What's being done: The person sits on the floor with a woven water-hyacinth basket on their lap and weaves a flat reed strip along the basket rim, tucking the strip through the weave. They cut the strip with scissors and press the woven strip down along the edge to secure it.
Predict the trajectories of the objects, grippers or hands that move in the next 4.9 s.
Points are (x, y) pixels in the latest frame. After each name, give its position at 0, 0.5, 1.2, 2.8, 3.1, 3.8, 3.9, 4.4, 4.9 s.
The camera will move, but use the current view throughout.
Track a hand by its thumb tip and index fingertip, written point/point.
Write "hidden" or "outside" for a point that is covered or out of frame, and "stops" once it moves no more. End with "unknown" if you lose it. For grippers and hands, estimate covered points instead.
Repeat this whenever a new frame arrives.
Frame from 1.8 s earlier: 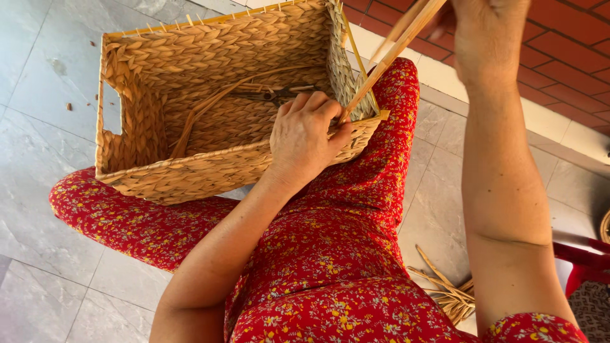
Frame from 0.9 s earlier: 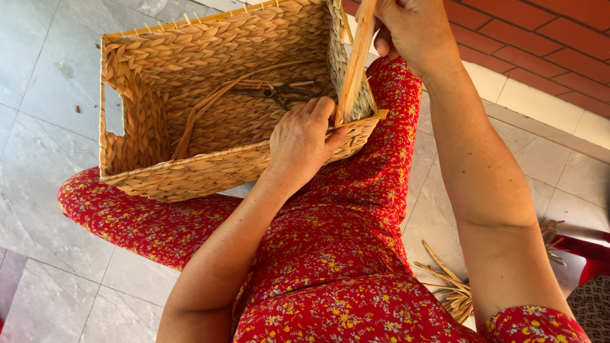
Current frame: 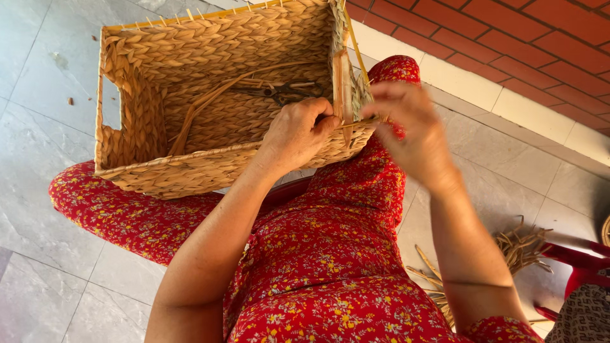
flat tan reed strip: (342, 81) (427, 215) (427, 171) hidden (388, 46) (348, 42) (346, 43) (335, 65) (429, 231)
left hand: (335, 121)/(327, 123) (338, 121)/(328, 119) (335, 123)/(330, 116) (344, 118)/(332, 122) (343, 119)/(329, 121) (341, 135)/(325, 119) (341, 134)/(323, 118) (339, 124)/(326, 122) (341, 121)/(328, 121)
right hand: (376, 129)/(368, 113) (452, 210)/(446, 210) (436, 183)/(417, 175) unknown

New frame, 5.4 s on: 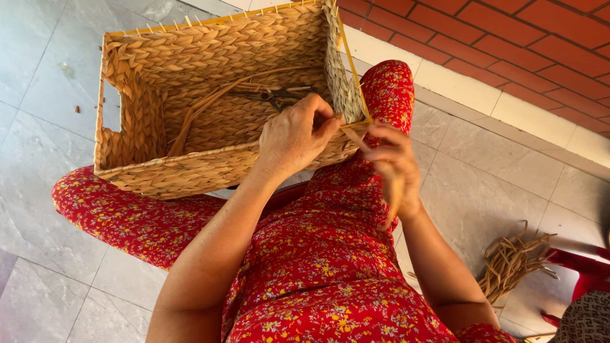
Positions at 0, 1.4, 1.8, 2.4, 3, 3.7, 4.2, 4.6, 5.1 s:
flat tan reed strip: (383, 170) hidden (391, 49) (360, 69) (354, 68) (343, 76) (423, 241) (355, 195) (382, 187)
left hand: (338, 121)/(324, 118) (350, 116)/(341, 119) (350, 122)/(340, 121) (345, 135)/(330, 121) (344, 137)/(330, 119) (342, 123)/(332, 121) stops

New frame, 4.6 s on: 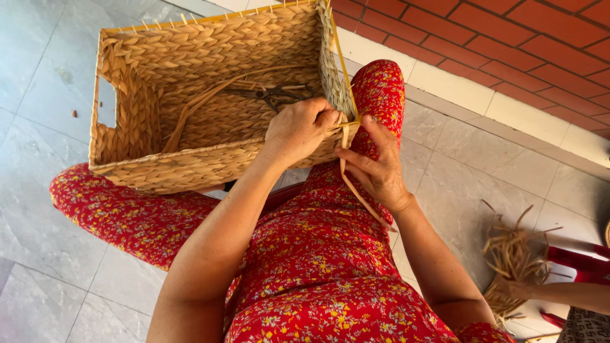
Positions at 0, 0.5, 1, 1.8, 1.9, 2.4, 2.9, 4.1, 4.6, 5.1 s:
woven water-hyacinth basket: (219, 95) (220, 95) (220, 95) (222, 97) (221, 97) (220, 97) (218, 96) (215, 97) (215, 96) (228, 106)
flat tan reed strip: (355, 191) (381, 181) (417, 213) hidden hidden hidden (375, 42) (329, 72) (335, 73) (339, 69)
left hand: (337, 112)/(328, 119) (337, 115)/(328, 118) (334, 128)/(336, 122) (346, 122)/(333, 123) (345, 122)/(333, 123) (344, 121)/(331, 124) (340, 120)/(329, 121) (334, 136)/(323, 126) (331, 133)/(322, 122) (344, 148)/(334, 140)
right hand: (347, 166)/(341, 152) (362, 174)/(359, 162) (368, 191)/(359, 183) unknown

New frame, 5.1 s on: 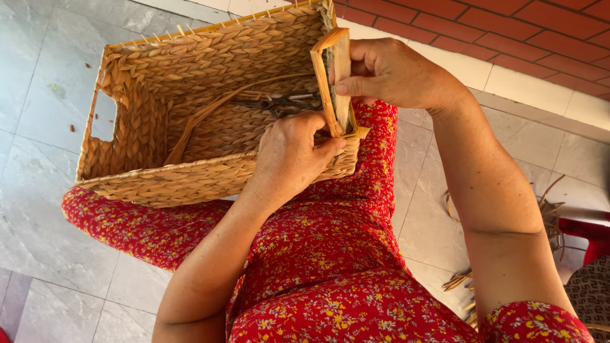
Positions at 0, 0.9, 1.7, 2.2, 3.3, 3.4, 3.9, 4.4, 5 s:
woven water-hyacinth basket: (222, 108) (221, 101) (222, 98) (224, 96) (222, 98) (221, 98) (223, 100) (224, 97) (218, 90)
flat tan reed strip: (331, 59) (335, 83) (334, 81) (337, 75) (375, 206) (364, 203) (449, 205) (402, 38) (405, 62)
left hand: (343, 139)/(332, 132) (341, 141)/(321, 123) (335, 141)/(329, 128) (341, 131)/(335, 127) (345, 124)/(333, 127) (344, 122)/(333, 125) (341, 136)/(340, 130) (348, 131)/(339, 123) (349, 126)/(338, 123)
right hand: (337, 86)/(330, 76) (341, 131)/(323, 106) (339, 116)/(331, 102) (373, 107)/(375, 76) (396, 201)/(388, 187) (366, 172)/(357, 154) (473, 226)/(443, 197) outside (391, 35)/(380, 48)

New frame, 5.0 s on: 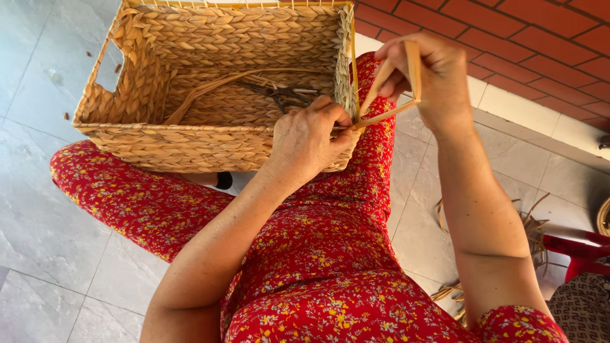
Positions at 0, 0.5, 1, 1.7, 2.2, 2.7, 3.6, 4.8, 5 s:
woven water-hyacinth basket: (225, 86) (230, 86) (232, 86) (228, 85) (230, 85) (229, 87) (225, 86) (221, 46) (221, 39)
flat tan reed strip: (412, 71) (380, 69) (382, 70) (361, 83) (355, 133) (357, 148) (478, 103) (369, 72) (364, 64)
left hand: (353, 131)/(342, 127) (348, 132)/(339, 113) (357, 126)/(344, 121) (353, 118)/(342, 125) (353, 120)/(339, 118) (352, 120)/(334, 112) (344, 135)/(350, 123) (264, 109)/(274, 107) (271, 109)/(286, 92)
right hand: (400, 44)/(388, 56) (349, 60)/(349, 68) (344, 73)/(342, 77) (357, 142)/(364, 135) (365, 192)/(374, 192) (370, 167)/(359, 158) (511, 100)/(487, 105) (393, 95)/(373, 105) (392, 93)/(374, 102)

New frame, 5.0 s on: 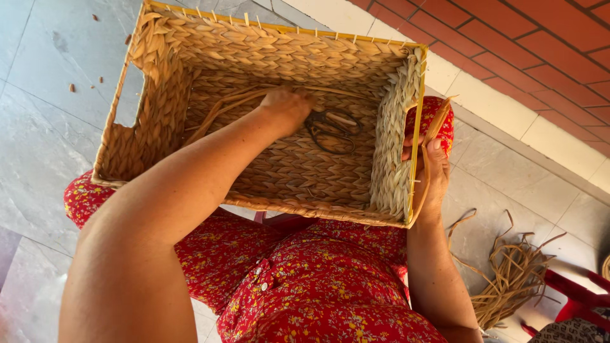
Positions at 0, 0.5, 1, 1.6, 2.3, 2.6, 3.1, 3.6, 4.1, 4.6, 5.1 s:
woven water-hyacinth basket: (267, 121) (269, 125) (262, 157) stops
flat tan reed strip: (429, 152) (426, 160) (422, 173) stops
dark metal scissors: (319, 122) (301, 102) (371, 303) (414, 283) (422, 257) (425, 258) (416, 250) (409, 262) (342, 278) (328, 264) (303, 265)
pale tapered reed strip: hidden (344, 87) (360, 156) (360, 160) (368, 160) (368, 163) (367, 165) (374, 159) (344, 142) (339, 148) (347, 147)
left hand: (296, 118)/(314, 100) (302, 84)/(294, 77) (360, 235)/(349, 221) (360, 257)/(357, 244) (362, 192)/(362, 192) (360, 193)/(358, 197) (363, 198)/(361, 203) (334, 221)/(326, 206) (346, 225)/(365, 213) (336, 208)/(353, 200) (318, 213)/(330, 207)
right hand: (439, 140)/(415, 142) (450, 133)/(424, 138) (470, 188)/(447, 180) (427, 275)/(414, 242) (435, 262)/(417, 213) (443, 264)/(418, 216) (441, 230)/(402, 206) (437, 256)/(402, 225) (371, 259)/(362, 219) (366, 231)/(371, 208) (351, 242)/(343, 212)

